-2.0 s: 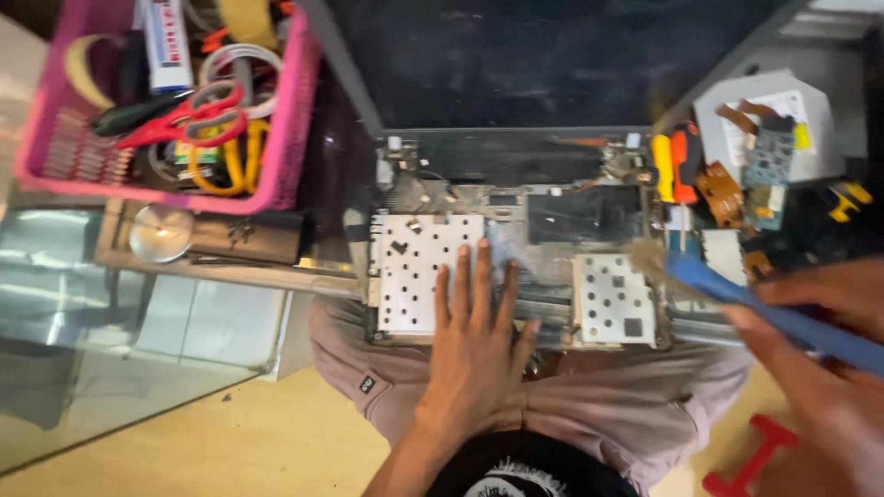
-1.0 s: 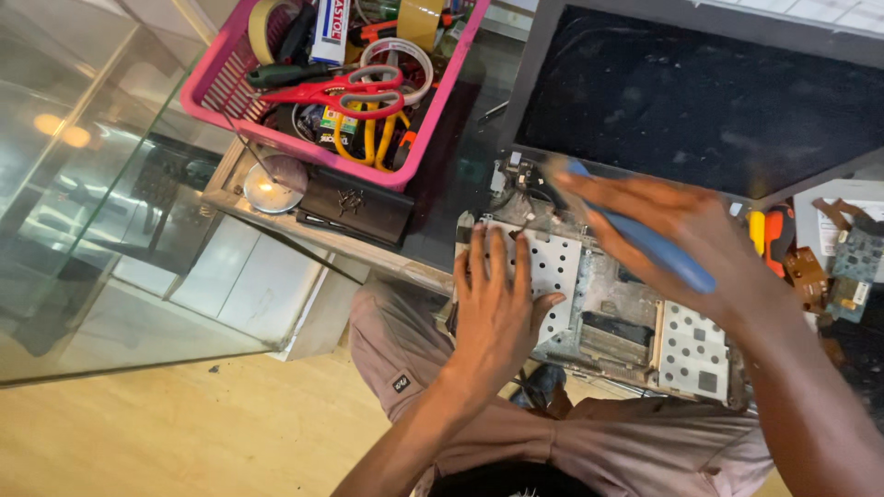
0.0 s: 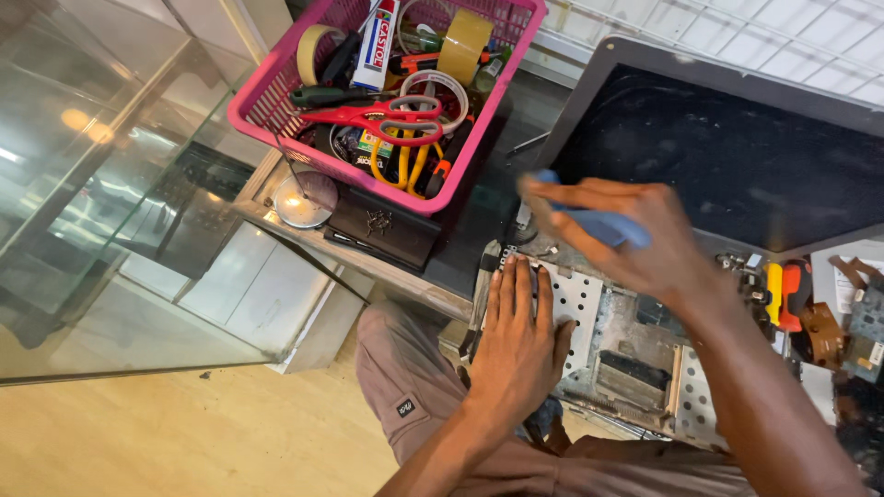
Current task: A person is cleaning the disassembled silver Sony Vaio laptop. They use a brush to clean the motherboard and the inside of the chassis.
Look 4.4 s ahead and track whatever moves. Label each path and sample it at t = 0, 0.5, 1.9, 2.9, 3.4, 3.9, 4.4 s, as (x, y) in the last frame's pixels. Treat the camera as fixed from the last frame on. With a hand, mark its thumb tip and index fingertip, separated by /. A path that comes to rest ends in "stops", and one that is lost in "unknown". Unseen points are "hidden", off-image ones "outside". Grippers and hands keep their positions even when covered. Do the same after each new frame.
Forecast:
blue-handled brush: (583, 218) (562, 186) (693, 237) (638, 258) (557, 208) (551, 208) (584, 206)
thin black cable with white connector: hidden hidden hidden (523, 210) (511, 204) stops
left hand: (574, 329)/(545, 278) (573, 326)/(544, 278) (527, 247)/(544, 220) (530, 213)/(533, 211) (510, 207)/(522, 214) (505, 204)/(520, 212) (505, 205)/(515, 211)
right hand: (558, 226)/(548, 210) (529, 202)/(527, 186) (659, 245)/(654, 220) (613, 267)/(584, 242) (548, 257)/(572, 252) (546, 239)/(563, 250) (557, 216)/(555, 209)

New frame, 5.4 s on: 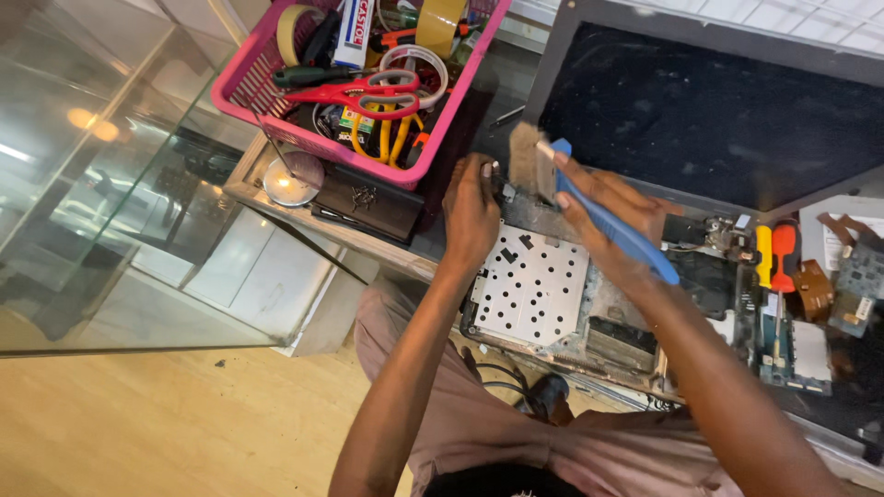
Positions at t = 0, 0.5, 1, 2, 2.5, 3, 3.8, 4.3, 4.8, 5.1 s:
blue-handled brush: (591, 210) (562, 224) (581, 221) (614, 190) (560, 196) (628, 181) (604, 169) (519, 153) (554, 191) (539, 159)
thin black cable with white connector: (490, 171) (489, 173) (493, 179) (502, 190) (502, 179) (508, 187) (507, 167) (501, 167) (493, 167) (495, 170)
left hand: (486, 175)/(497, 178) (484, 175)/(502, 166) (462, 158)/(501, 161) (516, 207)/(530, 182) (503, 184)/(511, 176) (525, 212)/(540, 163) (515, 191)/(513, 173) (510, 209)/(503, 176) (505, 188)/(500, 179) (505, 188)/(503, 180)
right hand: (560, 202)/(555, 176) (539, 221)/(529, 205) (541, 222)/(529, 196) (583, 217)/(575, 170) (548, 218)/(542, 200) (595, 205)/(595, 194) (578, 210)/(587, 199) (524, 191)/(526, 178) (544, 204)/(539, 194) (533, 198)/(558, 199)

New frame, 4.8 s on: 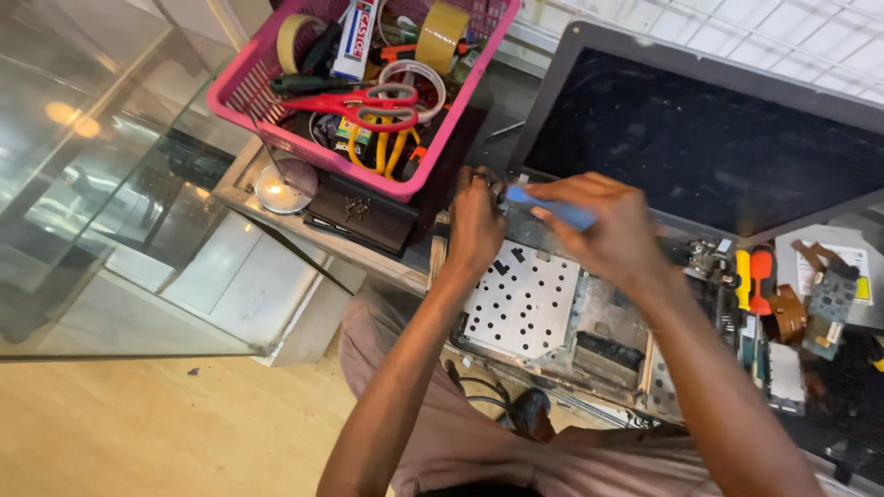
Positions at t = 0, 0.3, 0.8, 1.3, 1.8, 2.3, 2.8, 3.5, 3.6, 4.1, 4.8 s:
blue-handled brush: (550, 207) (536, 176) (522, 160) (528, 152) (639, 237) (633, 205) (640, 206) (550, 176) (579, 162) (545, 184) (511, 180)
right hand: (540, 220)/(535, 210) (529, 214)/(553, 216) (514, 204)/(548, 211) (513, 207)/(541, 211) (599, 240)/(602, 215) (604, 226)/(602, 212) (608, 215)/(601, 201) (534, 213)/(572, 224) (559, 209)/(578, 211) (529, 201)/(537, 201) (507, 198)/(514, 192)

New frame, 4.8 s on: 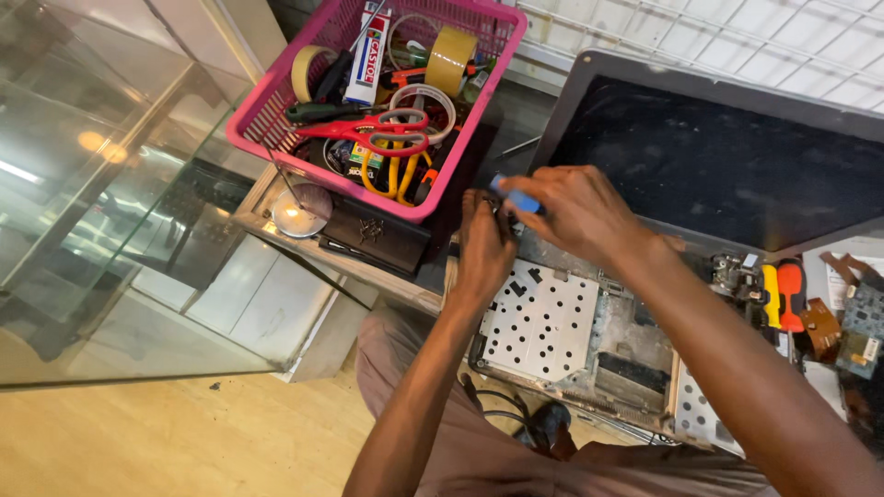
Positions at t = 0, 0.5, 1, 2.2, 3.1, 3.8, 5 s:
blue-handled brush: (518, 197) (576, 210) (595, 242) (627, 229) (681, 352) (659, 398) hidden
right hand: (514, 216)/(522, 210) (554, 226)/(559, 222) (555, 237)/(546, 208) (602, 277)/(608, 271) (618, 349)/(600, 336) (598, 405)/(552, 365) outside

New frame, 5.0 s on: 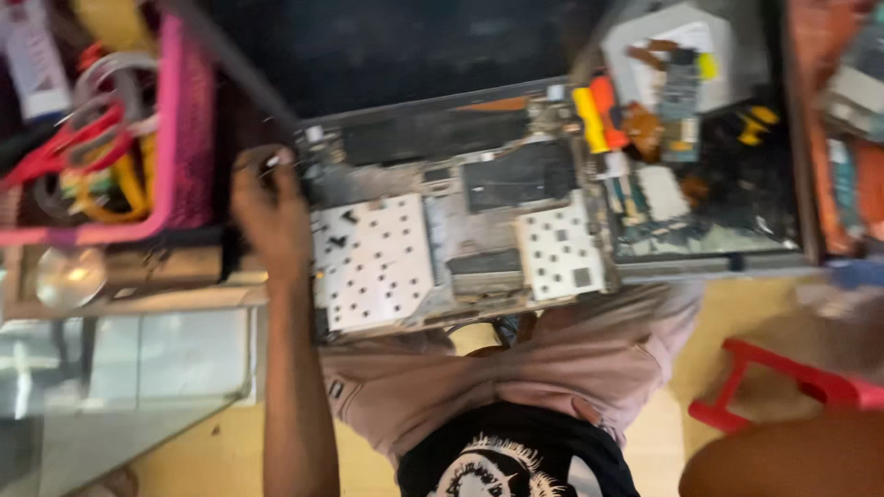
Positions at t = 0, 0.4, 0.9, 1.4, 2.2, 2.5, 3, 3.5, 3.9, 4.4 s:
blue-handled brush: hidden (733, 187) (737, 184) (736, 130) (736, 130) (736, 130) hidden hidden hidden hidden
orange and black screwdriver: (609, 120) (609, 120) (609, 120) (609, 122) (731, 52) (790, 99) (606, 193) (329, 232) (318, 264) (311, 302)
right hand: (782, 205)/(815, 209) (714, 195)/(744, 177) (713, 199)/(741, 168) (627, 207)/(634, 208) (704, 183)/(690, 175) (750, 168)/(731, 163) (629, 185)/(588, 198) (300, 302)/(320, 299) (293, 335)/(311, 318) (286, 365)/(311, 337)

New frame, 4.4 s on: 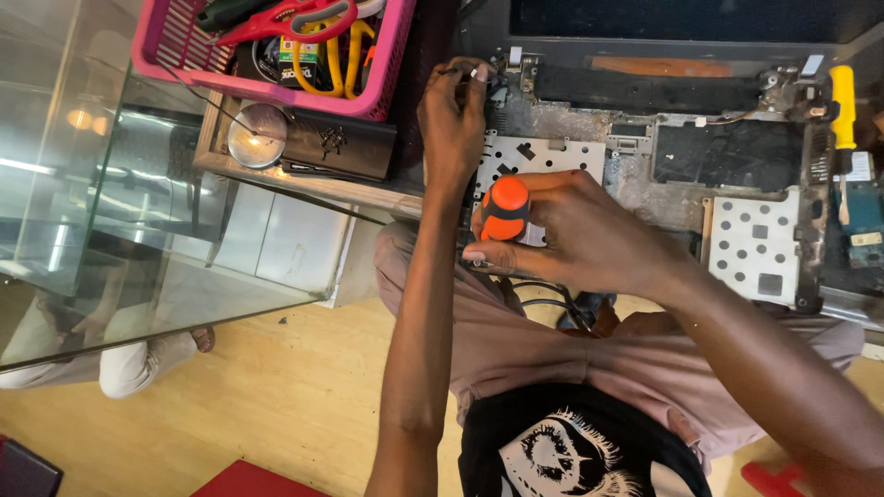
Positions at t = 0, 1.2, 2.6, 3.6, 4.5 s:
orange and black screwdriver: (504, 214) (525, 238) (560, 248) (548, 243) (470, 259)
thin black cable with white connector: (468, 73) (470, 74) (470, 74) (472, 73) (481, 101)
left hand: (482, 77)/(492, 81) (478, 81)/(492, 84) (480, 82)/(491, 83) (479, 83)/(491, 84) (462, 297)/(497, 243)
right hand: (472, 266)/(486, 250) (495, 272)/(493, 274) (505, 270)/(513, 275) (492, 270)/(506, 271) (468, 301)/(467, 290)

